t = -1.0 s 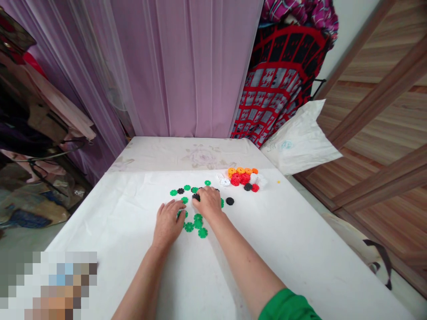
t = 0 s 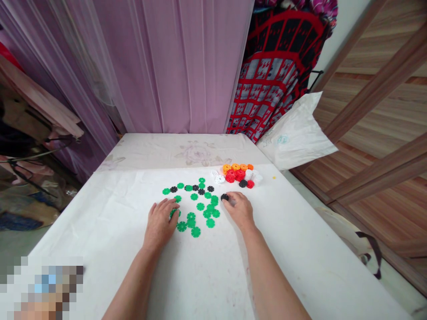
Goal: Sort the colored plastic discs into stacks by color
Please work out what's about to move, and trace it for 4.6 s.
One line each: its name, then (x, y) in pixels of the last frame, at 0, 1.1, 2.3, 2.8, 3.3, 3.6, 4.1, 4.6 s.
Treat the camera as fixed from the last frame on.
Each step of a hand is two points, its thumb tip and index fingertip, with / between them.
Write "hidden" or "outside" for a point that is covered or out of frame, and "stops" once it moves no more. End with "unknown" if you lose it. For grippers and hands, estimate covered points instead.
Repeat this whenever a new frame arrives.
black plastic disc: (210, 188) (210, 188) (208, 188) (227, 191) (225, 196) stops
right hand: (225, 200)/(225, 196) (214, 191)/(214, 189) (208, 192)/(211, 187) (228, 195)/(228, 190) (227, 199)/(225, 196) (226, 199)/(225, 196) (225, 197)/(222, 196) (200, 195)/(202, 191)

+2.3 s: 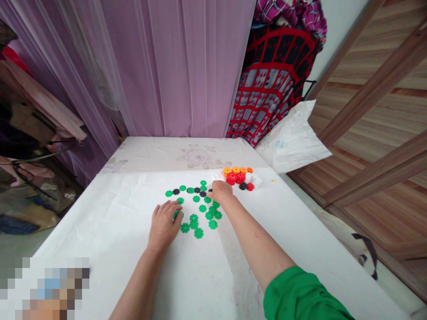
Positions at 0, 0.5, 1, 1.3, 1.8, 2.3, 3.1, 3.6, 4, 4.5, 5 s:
black plastic disc: (210, 190) (229, 193) (227, 198) (226, 198) (227, 200) (227, 200) hidden hidden hidden hidden hidden
black plastic disc: (203, 194) (203, 194) (203, 194) (203, 194) (203, 194) (203, 194) (205, 191) (228, 196) stops
right hand: (210, 195)/(212, 189) (230, 197)/(229, 192) (229, 201)/(227, 198) (228, 201)/(226, 198) (227, 199)/(223, 198) (202, 197)/(204, 193) (206, 194)/(207, 186) (228, 199)/(229, 189) (228, 201)/(228, 191) (203, 192)/(196, 191) (196, 193)/(194, 185)

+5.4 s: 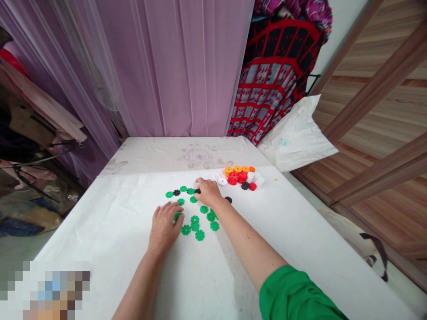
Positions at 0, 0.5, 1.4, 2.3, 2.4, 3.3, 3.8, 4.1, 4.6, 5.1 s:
black plastic disc: (197, 191) (231, 192) (228, 201) stops
right hand: (197, 194)/(195, 184) (231, 194)/(233, 181) (253, 193)/(252, 189) (252, 192)/(252, 185) (253, 194)/(253, 188) (254, 193)/(255, 190) (251, 189)/(253, 190) stops

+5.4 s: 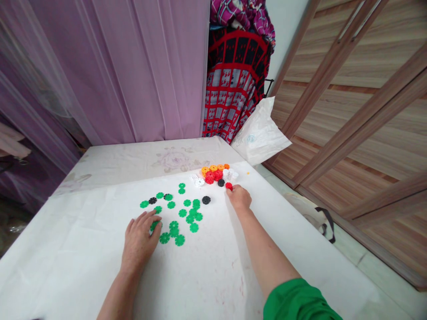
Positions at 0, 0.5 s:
red plastic disc: (229, 186) (217, 192)
right hand: (229, 190)/(231, 190) (218, 196)/(220, 196)

